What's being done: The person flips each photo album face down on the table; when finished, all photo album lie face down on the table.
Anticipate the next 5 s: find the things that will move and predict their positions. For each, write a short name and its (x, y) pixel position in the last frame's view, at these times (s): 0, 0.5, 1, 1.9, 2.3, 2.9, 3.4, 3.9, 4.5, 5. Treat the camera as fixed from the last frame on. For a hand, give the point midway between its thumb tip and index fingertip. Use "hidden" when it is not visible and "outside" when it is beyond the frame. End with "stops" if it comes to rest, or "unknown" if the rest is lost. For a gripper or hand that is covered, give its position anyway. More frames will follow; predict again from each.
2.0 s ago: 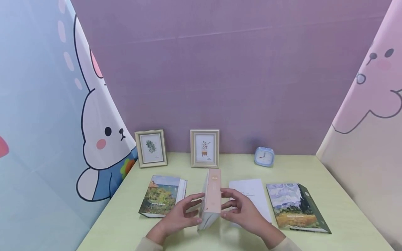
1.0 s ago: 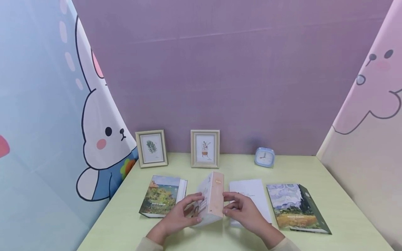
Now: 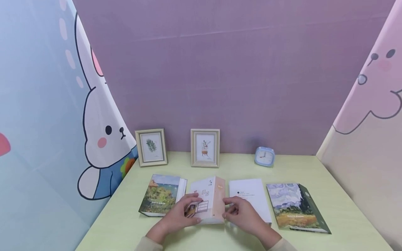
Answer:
left hand: (200, 211) (200, 211) (200, 212) (201, 212) (202, 213) (201, 213) (200, 210) (186, 196) (164, 191) (149, 189)
right hand: (221, 209) (219, 213) (219, 215) (218, 219) (218, 220) (218, 220) (218, 219) (213, 203) (197, 197) (188, 200)

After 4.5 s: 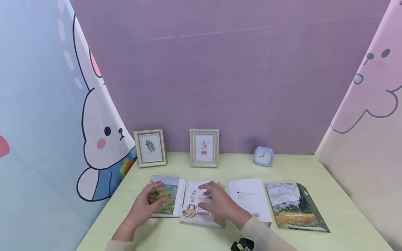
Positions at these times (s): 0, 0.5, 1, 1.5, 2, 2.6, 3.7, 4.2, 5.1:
green photo album with coastal garden painting: (162, 196) (162, 196) (162, 196) (162, 196) (162, 196) (163, 196) (163, 192) (164, 190) (166, 188)
left hand: (163, 191) (148, 190) (144, 190) (146, 192) (147, 194) (145, 196) (147, 188) (151, 184) (162, 185)
right hand: (196, 197) (187, 200) (181, 206) (174, 210) (171, 213) (171, 215) (168, 210) (164, 202) (166, 190)

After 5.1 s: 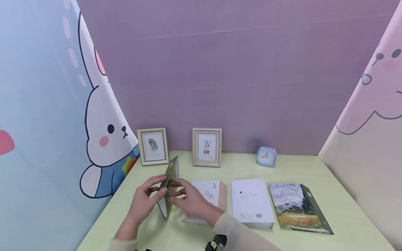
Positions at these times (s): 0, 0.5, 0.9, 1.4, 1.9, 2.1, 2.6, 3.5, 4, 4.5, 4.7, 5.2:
green photo album with coastal garden painting: (169, 187) (171, 186) (173, 187) (175, 187) (174, 189) (173, 190) (171, 191) (169, 192) (168, 194) stops
left hand: (165, 183) (166, 185) (168, 188) (168, 192) (166, 194) (166, 196) (164, 198) (162, 202) stops
right hand: (168, 189) (173, 184) (176, 183) (180, 183) (180, 187) (180, 189) (179, 193) (178, 198) (178, 204) (176, 207) stops

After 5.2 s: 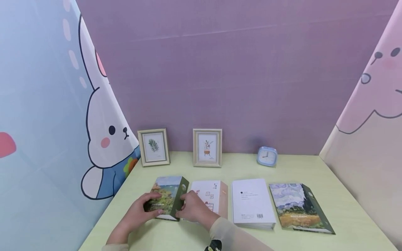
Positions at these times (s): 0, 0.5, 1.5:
left hand: (161, 204) (160, 202) (162, 189)
right hand: (176, 208) (176, 205) (223, 189)

